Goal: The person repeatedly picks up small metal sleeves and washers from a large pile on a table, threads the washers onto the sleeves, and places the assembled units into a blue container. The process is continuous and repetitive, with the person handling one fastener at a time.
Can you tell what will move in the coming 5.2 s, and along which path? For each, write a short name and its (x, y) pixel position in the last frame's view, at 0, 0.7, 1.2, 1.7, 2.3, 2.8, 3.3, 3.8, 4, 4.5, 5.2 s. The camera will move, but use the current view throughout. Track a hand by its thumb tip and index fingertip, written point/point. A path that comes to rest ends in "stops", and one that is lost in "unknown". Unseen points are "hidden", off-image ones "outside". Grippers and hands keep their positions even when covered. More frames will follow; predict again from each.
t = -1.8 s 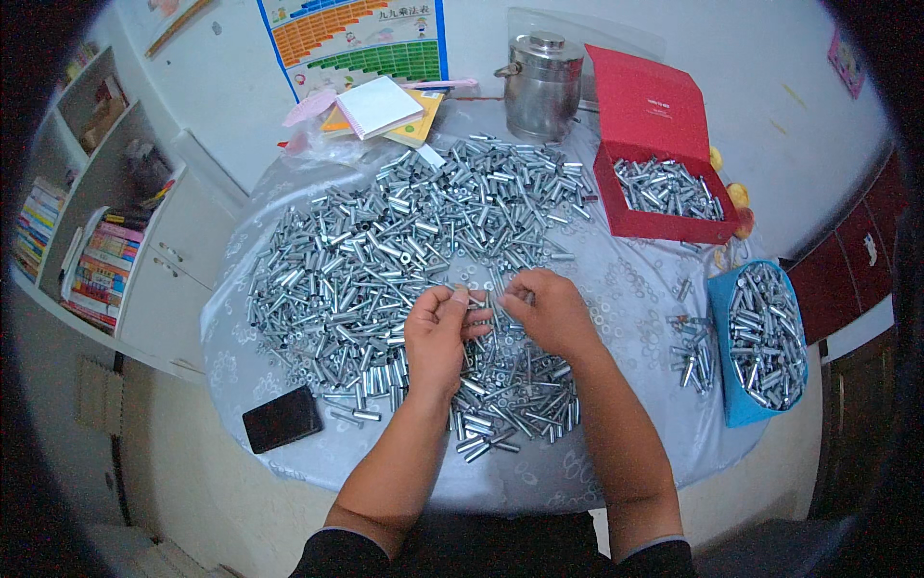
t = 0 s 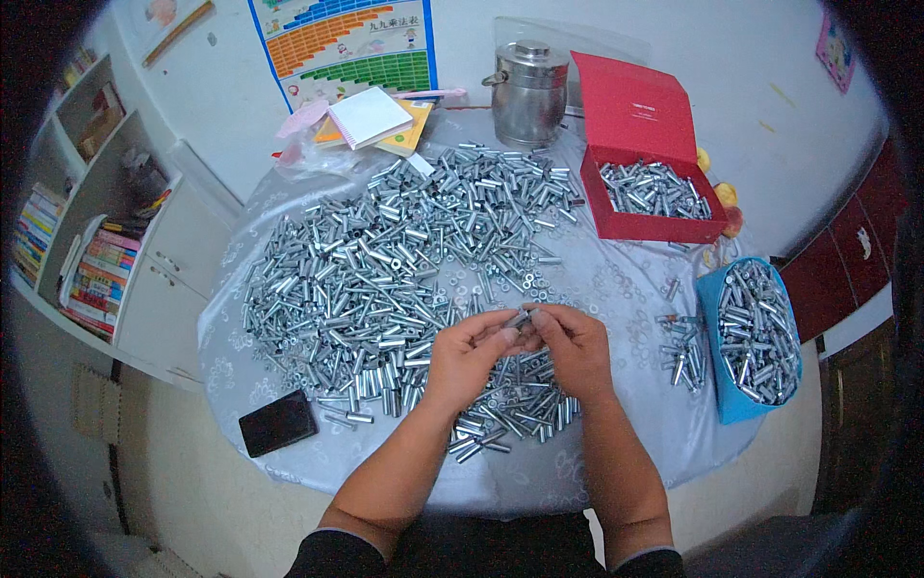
metal sleeve anchor: (517, 319) (482, 293) (490, 298) (515, 314) (504, 309) (480, 293) (475, 289) (483, 293) (502, 306) stops
left hand: (508, 333)/(512, 312) (466, 302)/(474, 302) (475, 305)/(484, 304) (495, 318)/(505, 320) (478, 312)/(493, 322) (460, 301)/(471, 303) (454, 299)/(464, 303) (462, 303)/(475, 306) (477, 311)/(489, 314) stops
right hand: (533, 321)/(528, 315) (538, 307)/(541, 298) (538, 299)/(542, 294) (540, 300)/(533, 299) (533, 304)/(527, 302) (527, 313)/(525, 303) (507, 305)/(517, 299) (519, 290)/(523, 294) (530, 279)/(528, 290) (530, 284)/(527, 300) (532, 287)/(527, 286)

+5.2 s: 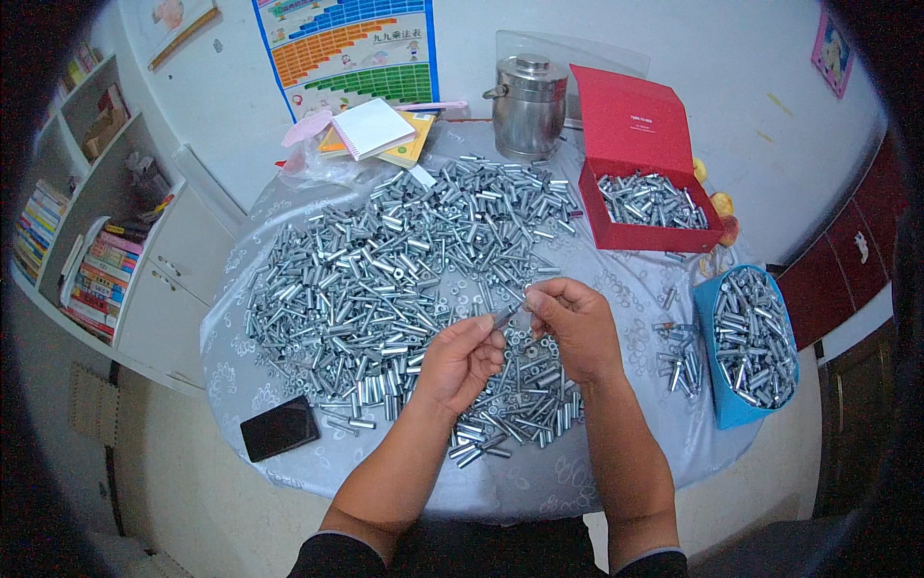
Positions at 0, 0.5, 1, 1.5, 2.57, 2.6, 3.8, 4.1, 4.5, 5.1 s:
metal sleeve anchor: (505, 315) (514, 323) (534, 339) (539, 342) (539, 340) (539, 341) (534, 341) (552, 343) (557, 354) (574, 342)
left hand: (481, 319)/(493, 326) (489, 326)/(502, 332) (514, 342)/(522, 338) (521, 346)/(528, 341) (526, 344)/(531, 336) (526, 345)/(531, 336) (523, 350)/(527, 334) (534, 351)/(538, 337) (547, 359)/(550, 342) (505, 323)/(511, 312)
right hand: (532, 295)/(527, 295) (533, 307)/(530, 310) (551, 333)/(554, 345) (559, 335)/(555, 334) (549, 341)/(552, 339) (550, 341)/(553, 339) (557, 333)/(554, 341) (561, 335)/(557, 341) (580, 355)/(568, 359) (586, 323)/(574, 319)

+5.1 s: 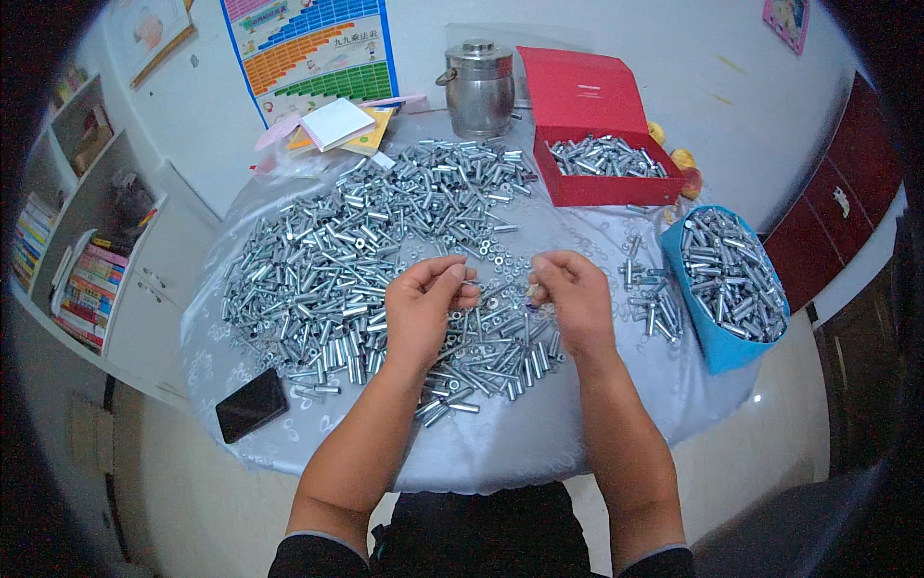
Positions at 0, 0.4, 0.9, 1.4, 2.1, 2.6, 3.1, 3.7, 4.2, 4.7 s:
metal sleeve anchor: hidden hidden hidden hidden (475, 288) (464, 278) (454, 269) (459, 270) (479, 281) (482, 285)
left hand: (458, 269)/(465, 261) (426, 267)/(430, 259) (437, 289)/(433, 272) (459, 298)/(455, 286) (468, 297)/(471, 286) (450, 275)/(457, 274) (450, 280)/(450, 268) (454, 284)/(453, 270) (466, 298)/(472, 282) (470, 301)/(475, 286)
right hand: (542, 266)/(532, 265) (508, 297)/(507, 287) (517, 271)/(514, 249) (511, 268)/(516, 257) (504, 266)/(513, 246) (481, 293)/(482, 285) (500, 304)/(509, 298) (487, 301)/(491, 292) (504, 264)/(497, 268) (501, 267)/(495, 273)

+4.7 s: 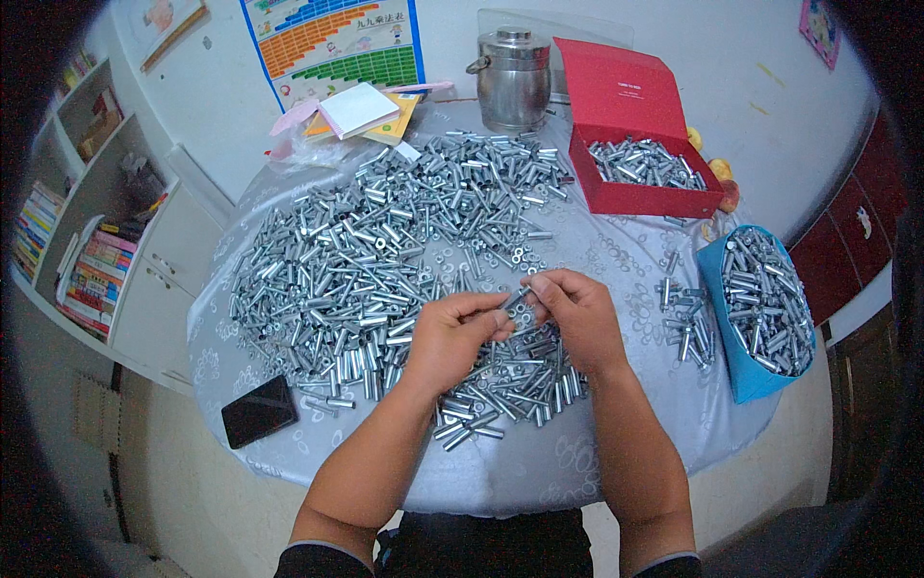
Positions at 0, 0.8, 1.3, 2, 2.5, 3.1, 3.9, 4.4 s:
metal sleeve anchor: (514, 299) (491, 277) (506, 289) (509, 286) (497, 280) (520, 296) stops
left hand: (500, 316)/(506, 299) (481, 294)/(483, 278) (494, 305)/(498, 288) (495, 303)/(500, 288) (487, 298)/(489, 282) (501, 313)/(509, 297) stops
right hand: (536, 282)/(528, 287) (534, 291)/(534, 285) (543, 267)/(535, 265) (532, 280)/(529, 277) (527, 296)/(529, 288) (545, 278)/(534, 276) (541, 285)/(540, 292) (542, 292)/(543, 300)

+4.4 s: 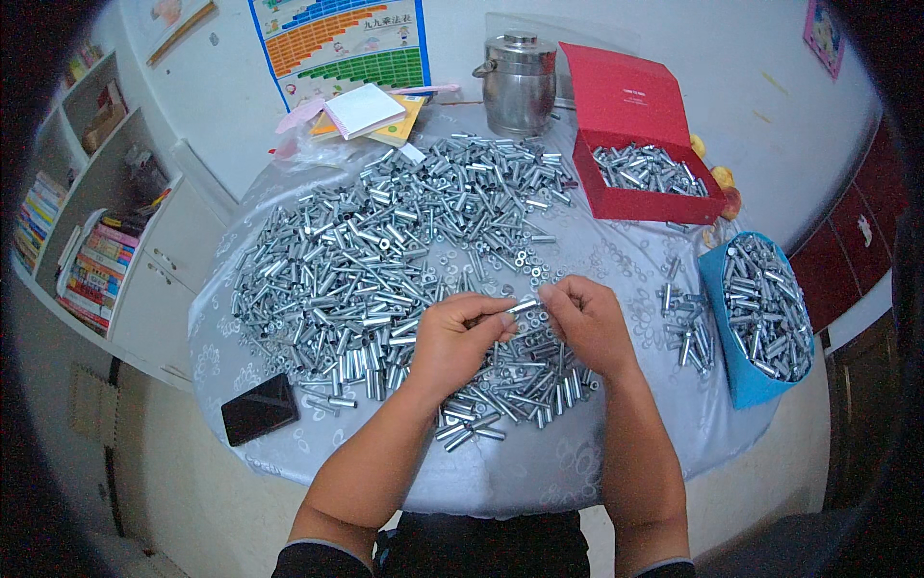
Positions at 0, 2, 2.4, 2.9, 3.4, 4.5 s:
left hand: (506, 319)/(512, 305) (497, 304)/(502, 293) (498, 303)/(502, 291) (499, 306)/(502, 292) (496, 304)/(497, 289) (450, 283)/(450, 278)
right hand: (545, 296)/(545, 304) (547, 288)/(543, 306) (545, 293)/(540, 306) (538, 304)/(535, 309) (557, 286)/(545, 295) (512, 336)/(520, 330)

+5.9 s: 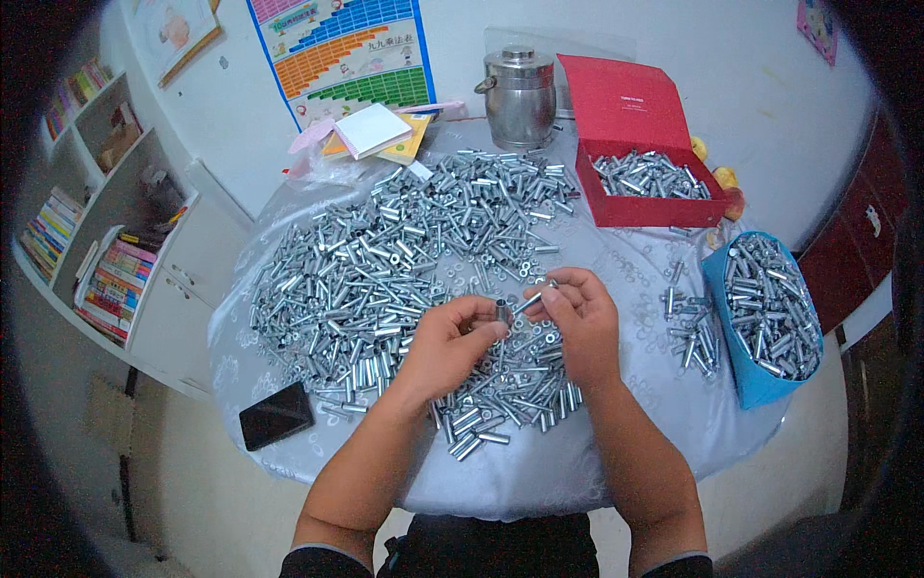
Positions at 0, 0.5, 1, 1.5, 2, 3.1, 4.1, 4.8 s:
metal sleeve anchor: (501, 312) (516, 310) (512, 313) (521, 300) (503, 310) (499, 291) (501, 293) (519, 309)
left hand: (499, 330)/(500, 321) (510, 329)/(514, 309) (500, 319)/(506, 309) (508, 308)/(514, 302) (496, 305)/(502, 306) (494, 308)/(496, 301) (495, 311)/(495, 302) (508, 324)/(509, 314)
right hand: (549, 291)/(549, 277) (554, 289)/(557, 275) (528, 314)/(526, 304) (523, 318)/(523, 314) (519, 324)/(513, 306) (560, 313)/(563, 309) (542, 305)/(539, 299) (556, 290)/(546, 286)

